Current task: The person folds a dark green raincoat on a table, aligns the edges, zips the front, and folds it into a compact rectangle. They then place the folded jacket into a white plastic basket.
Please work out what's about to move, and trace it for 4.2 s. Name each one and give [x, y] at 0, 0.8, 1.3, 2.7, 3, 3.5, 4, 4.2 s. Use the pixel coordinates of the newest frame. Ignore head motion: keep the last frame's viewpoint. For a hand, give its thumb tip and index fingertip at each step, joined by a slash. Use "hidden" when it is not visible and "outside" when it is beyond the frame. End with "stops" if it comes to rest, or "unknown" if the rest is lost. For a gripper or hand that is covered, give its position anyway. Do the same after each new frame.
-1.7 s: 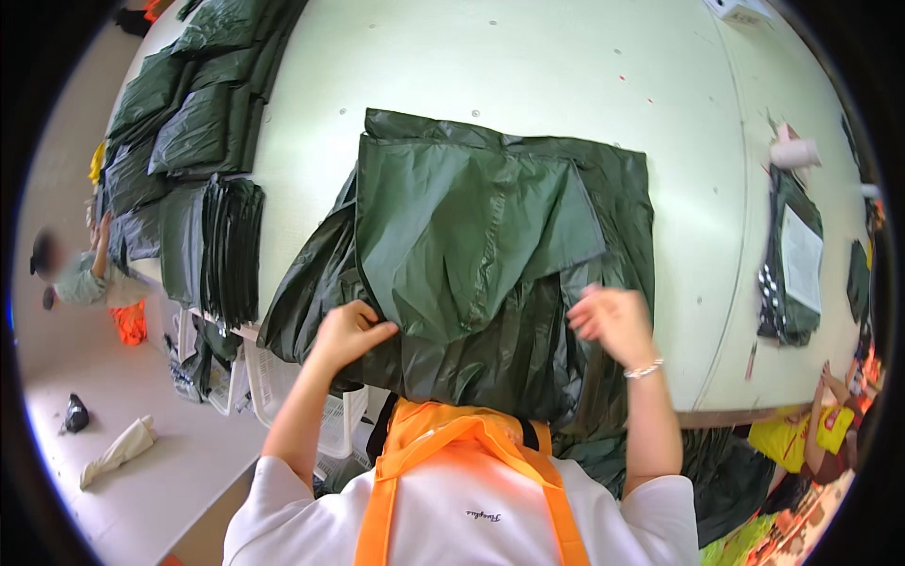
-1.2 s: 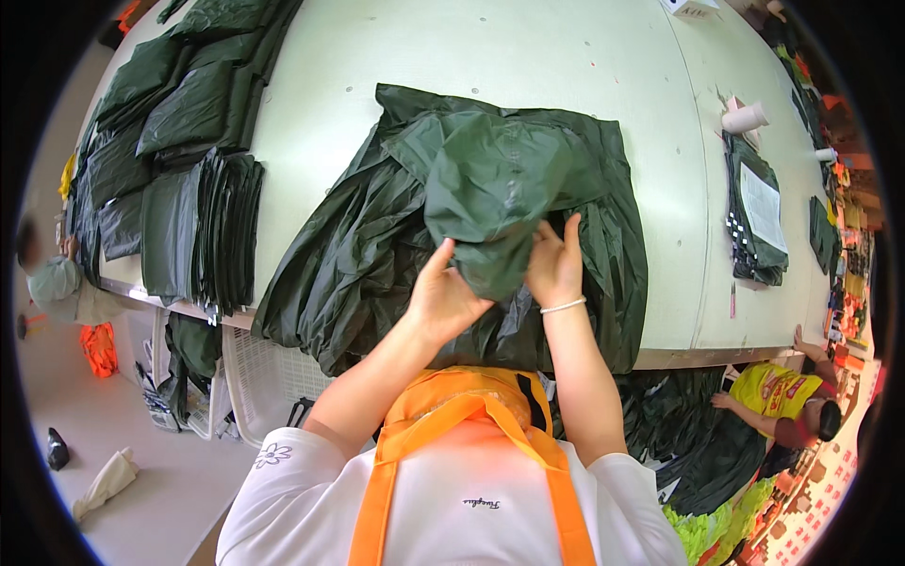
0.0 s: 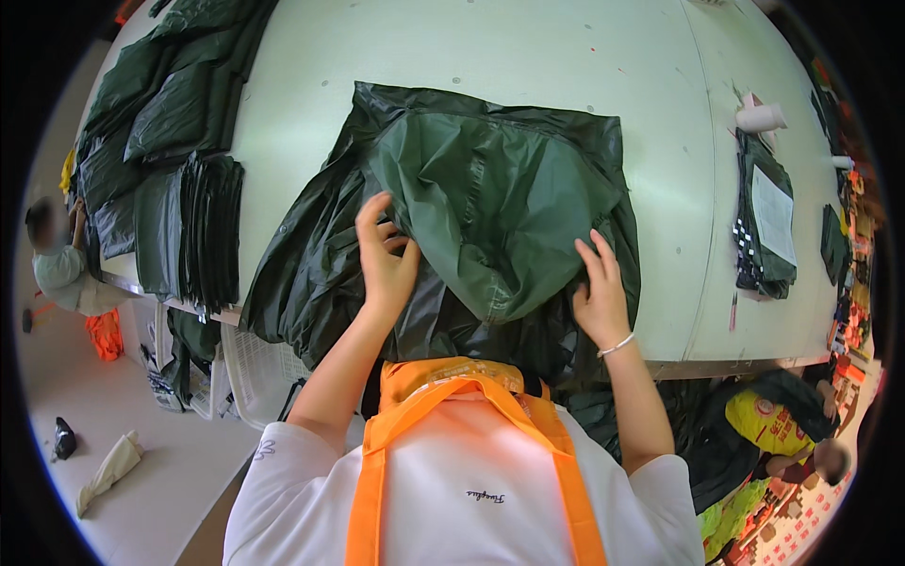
dark green raincoat: [460, 241] [446, 247] [456, 246] [478, 218] [470, 204] [468, 203] [462, 199] [451, 215]
pink thread snips: [734, 311] [734, 311] [734, 311] [579, 141] [520, 122] [502, 114] [675, 199] [679, 237]
left hand: [419, 239]/[387, 203] [477, 257]/[471, 241] [418, 192]/[396, 148] [486, 127]/[484, 127] [490, 120]/[492, 128] [487, 122]/[492, 129] [333, 131]/[324, 127] [331, 180]/[340, 191]
right hand: [592, 279]/[582, 246] [601, 205]/[600, 206] [482, 273]/[494, 250] [577, 153]/[580, 137] [519, 138]/[520, 124] [510, 132]/[509, 120] [670, 199]/[677, 194] [668, 226]/[676, 227]

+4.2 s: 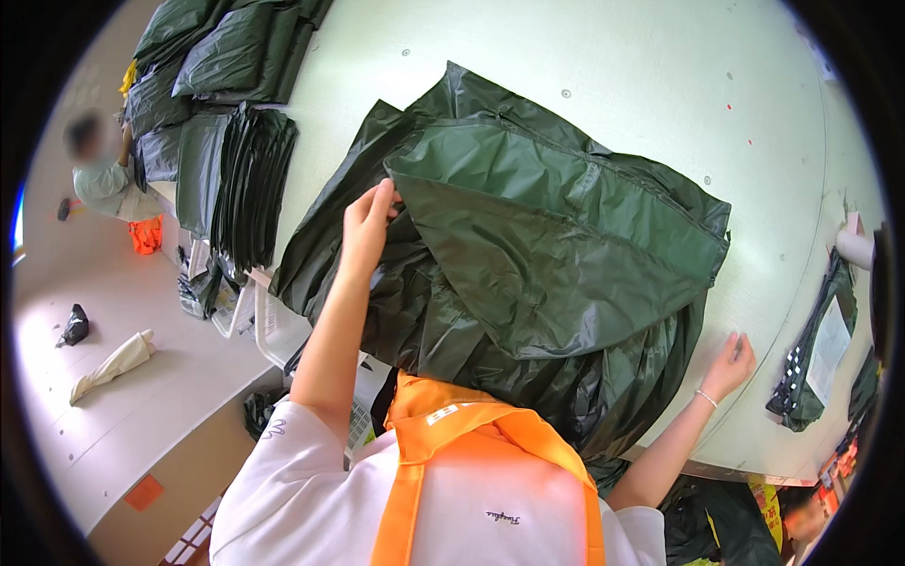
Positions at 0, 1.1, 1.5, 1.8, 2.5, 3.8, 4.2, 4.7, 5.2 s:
dark green raincoat: [516, 255] [512, 275] [507, 274] [503, 278] [506, 279] [510, 272] [520, 268] [519, 267] [511, 264]
left hand: [388, 180]/[399, 189] [545, 278]/[547, 264] [513, 302]/[531, 281] [525, 262]/[523, 252] [534, 250]/[543, 238] [565, 188]/[566, 172] [552, 130]/[554, 115] [555, 126]/[553, 117] [606, 211]/[622, 160]
right hand: [732, 332]/[739, 335] [542, 317]/[548, 312] [560, 267]/[575, 264] [549, 273]/[557, 269] [555, 247]/[559, 246] [573, 207]/[585, 193] [576, 215]/[583, 201] [593, 175]/[601, 183] [641, 172]/[640, 173]

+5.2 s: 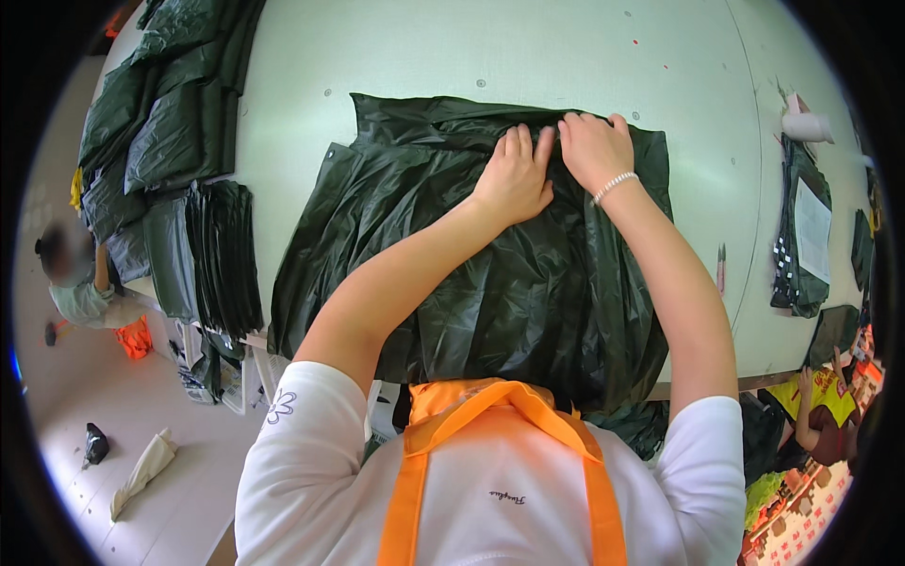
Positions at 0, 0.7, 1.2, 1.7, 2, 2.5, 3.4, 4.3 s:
dark green raincoat: [481, 255] [489, 248] [497, 249] [497, 257] [503, 250] [456, 293] [457, 298] [498, 271]
pink thread snips: [721, 267] [721, 267] [721, 267] [720, 255] [724, 261] [351, 221] [326, 239] [612, 152]
left hand: [551, 178]/[549, 127] [590, 157]/[579, 144] [541, 122]/[525, 125] [391, 168]/[349, 161] [384, 163]/[376, 165] [345, 200]/[349, 181] [348, 209]/[356, 192] [316, 170]/[277, 159]
right hand: [571, 131]/[571, 133] [601, 149]/[604, 143] [621, 148]/[625, 149] [715, 250]/[734, 242] [718, 271]/[726, 268] [403, 203]/[409, 171] [374, 210]/[380, 179] [602, 167]/[615, 155]

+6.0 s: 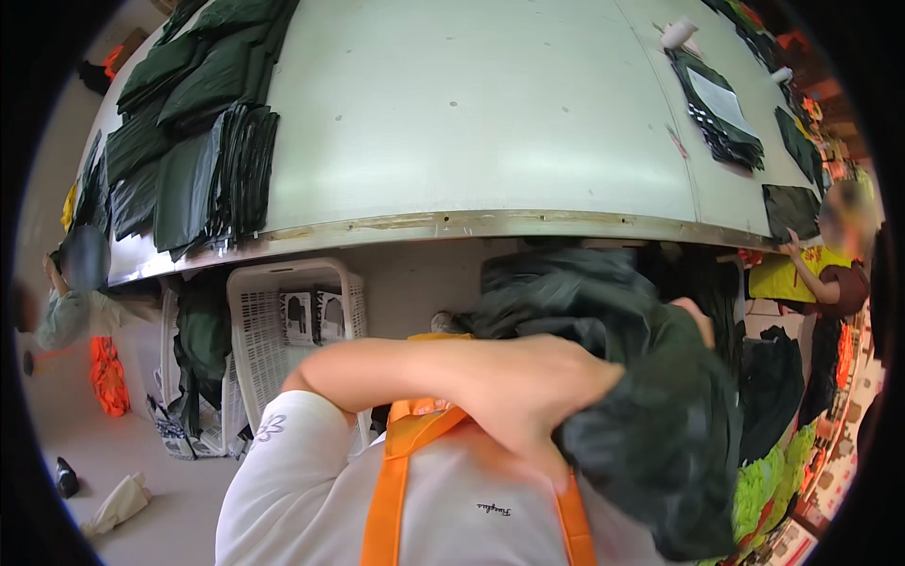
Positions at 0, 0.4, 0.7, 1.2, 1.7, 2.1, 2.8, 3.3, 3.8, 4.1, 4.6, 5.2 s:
dark green raincoat: [622, 368] [664, 390] [629, 146] [474, 78] [442, 122] [408, 120] [457, 125] [502, 116] [486, 132] [482, 132] [486, 127] [482, 117]
left hand: [554, 485]/[606, 411] [529, 345]/[500, 276] unknown
right hand: [669, 325]/[658, 306] [838, 326]/[840, 277] unknown

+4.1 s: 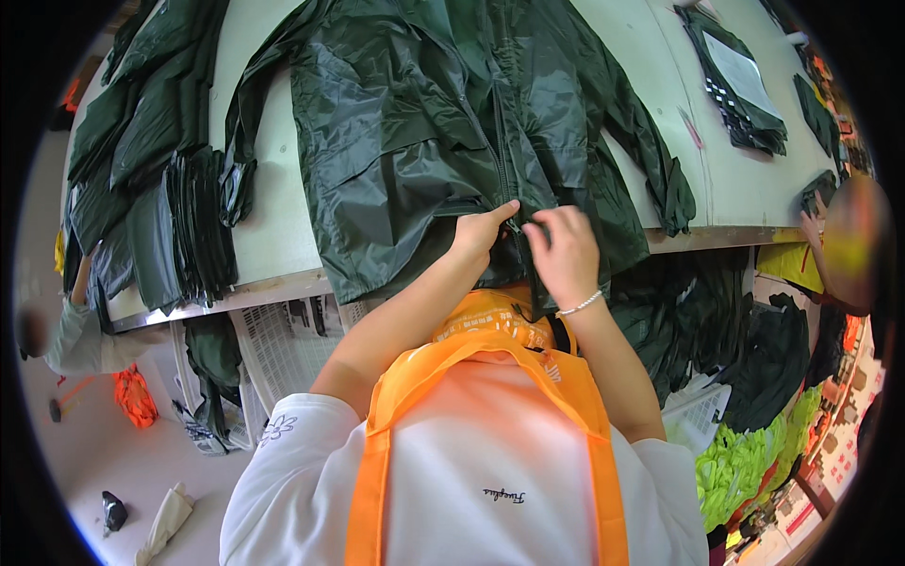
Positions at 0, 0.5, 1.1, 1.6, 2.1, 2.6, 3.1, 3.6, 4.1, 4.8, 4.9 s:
dark green raincoat: [460, 134] [464, 126] [460, 113] [461, 122] [466, 131] [466, 116] [456, 113] [459, 103] [458, 116] [437, 154] [437, 153]
left hand: [515, 204]/[510, 211] [516, 199]/[508, 204] [511, 199]/[503, 201] [489, 217]/[494, 220] [493, 231]/[487, 224] [484, 249]/[479, 240] [494, 268]/[489, 260] [494, 267]/[489, 259] [499, 292]/[487, 276] [495, 338]/[474, 351] [460, 305]/[455, 323]
right hand: [530, 228]/[543, 216] [528, 248]/[530, 257] [514, 249]/[516, 256] [516, 248]/[508, 250] [507, 240]/[502, 241] [499, 244]/[500, 242] [507, 261]/[508, 253] [508, 267]/[509, 253] [492, 156]/[491, 148] outside outside

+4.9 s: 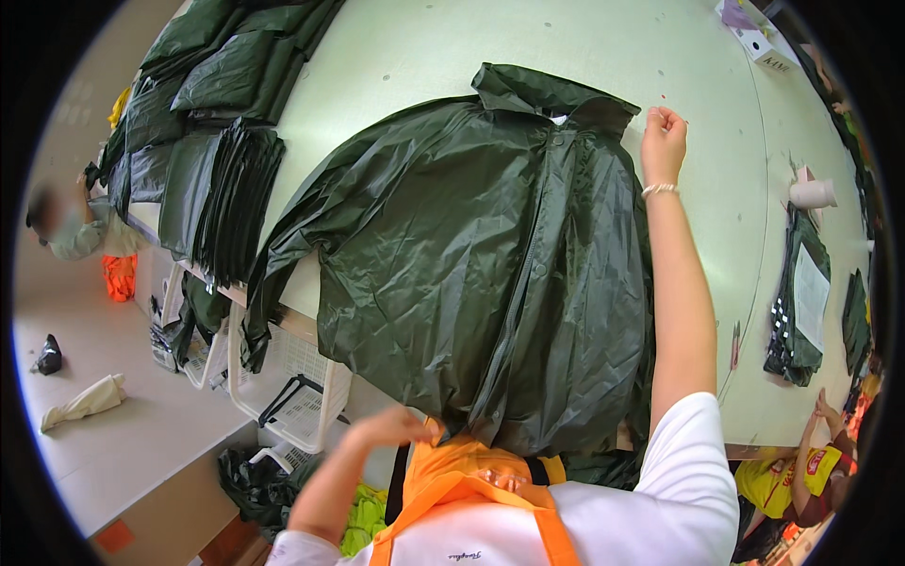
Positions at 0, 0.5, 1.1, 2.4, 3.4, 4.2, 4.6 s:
dark green raincoat: [488, 269] [507, 252] [518, 248] [506, 244] [507, 247] [497, 243] [504, 252]
pink thread snips: [735, 344] [733, 353] [731, 361] [603, 115] [561, 131] [640, 139] [719, 242]
left hand: [436, 428]/[425, 433] [488, 73]/[484, 87] [543, 118]/[540, 141] [540, 123]/[547, 130] [538, 129]/[542, 131] [530, 113]/[520, 124] [489, 67]/[481, 81]
right hand: [645, 107]/[649, 112] [632, 113]/[633, 124] [727, 368]/[738, 362] [595, 117]/[596, 119] [563, 134]/[576, 143] [640, 145]/[643, 151] [718, 236]/[725, 243]

